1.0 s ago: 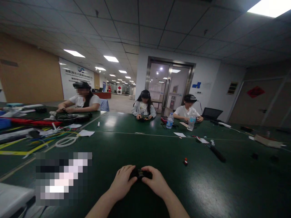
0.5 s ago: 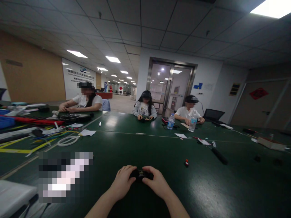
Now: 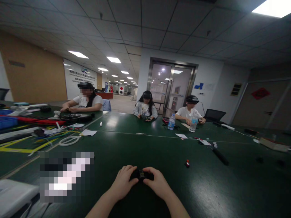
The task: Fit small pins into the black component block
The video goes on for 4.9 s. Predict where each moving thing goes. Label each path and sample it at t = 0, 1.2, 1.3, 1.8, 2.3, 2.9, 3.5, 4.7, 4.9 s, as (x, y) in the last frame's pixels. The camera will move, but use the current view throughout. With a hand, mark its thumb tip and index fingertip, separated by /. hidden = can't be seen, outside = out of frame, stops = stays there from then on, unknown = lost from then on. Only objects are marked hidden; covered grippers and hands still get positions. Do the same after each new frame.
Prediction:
small metal pin piece: (142, 174) (142, 175) (142, 175) (142, 175) (141, 175) (143, 173) (151, 162) (163, 157) (164, 157)
right hand: (145, 181)/(142, 170) (145, 181)/(143, 170) (145, 181)/(143, 170) (145, 182)/(143, 171) (143, 181)/(141, 175) (144, 176)/(143, 171) (152, 163)/(151, 160) (165, 157)/(163, 156) (167, 157)/(164, 157)

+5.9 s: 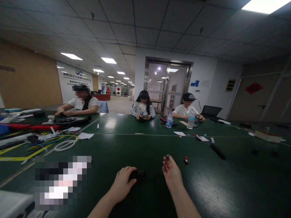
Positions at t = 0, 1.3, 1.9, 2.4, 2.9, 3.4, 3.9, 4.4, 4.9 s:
small metal pin piece: (167, 157) (166, 156) (163, 155) (145, 166) (139, 174) stops
right hand: (170, 156)/(167, 156) (166, 156)/(166, 154) (165, 155)/(163, 155) (146, 168)/(145, 165) (141, 178)/(139, 174) (141, 179)/(138, 176) (147, 176)/(140, 173) (147, 177)/(143, 165) (143, 180)/(141, 168)

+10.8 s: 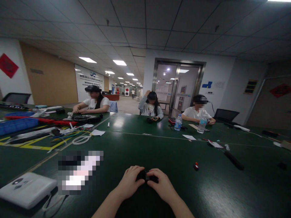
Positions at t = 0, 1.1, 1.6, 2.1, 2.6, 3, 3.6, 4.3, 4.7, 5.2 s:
small metal pin piece: (147, 177) (147, 177) (147, 176) (151, 172) (154, 167) (165, 159) (177, 159) (179, 159) (181, 158) (182, 158)
right hand: (149, 182)/(146, 176) (149, 182)/(146, 174) (149, 182)/(146, 175) (150, 181)/(146, 176) (155, 170)/(153, 165) (167, 159)/(166, 157) (178, 158)/(179, 158) (181, 159)/(180, 158) (185, 158)/(181, 158) (184, 157)/(181, 158)

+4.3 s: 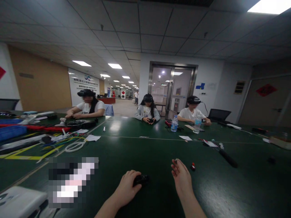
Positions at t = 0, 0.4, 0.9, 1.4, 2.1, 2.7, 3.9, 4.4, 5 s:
small metal pin piece: (176, 160) (178, 159) (178, 159) (174, 157) (150, 170) (145, 179) stops
right hand: (177, 160)/(176, 160) (181, 159)/(177, 160) (180, 159)/(177, 160) (175, 159)/(174, 157) (151, 173)/(150, 168) (147, 182)/(144, 178) (146, 184)/(144, 180) (148, 181)/(145, 179) (150, 177)/(146, 173)

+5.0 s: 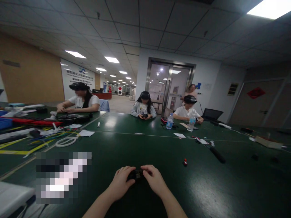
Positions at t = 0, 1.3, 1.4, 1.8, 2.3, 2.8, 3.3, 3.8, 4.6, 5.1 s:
black component block: (137, 174) (137, 171) stops
small metal pin piece: (138, 175) (138, 171) (138, 170) (138, 170) (138, 170) (139, 169) (139, 169) (139, 168) (139, 169) (141, 166)
left hand: (132, 181)/(136, 169) (138, 173)/(137, 160) (138, 173)/(137, 161) (138, 172)/(137, 166) stops
right hand: (144, 172)/(140, 168) (139, 176)/(138, 171) (140, 175)/(138, 171) (140, 173)/(139, 168) (141, 172)/(139, 169) (141, 172)/(139, 166) (142, 174)/(142, 163) (141, 173)/(140, 167) (141, 172)/(140, 169) (143, 168)/(142, 164)

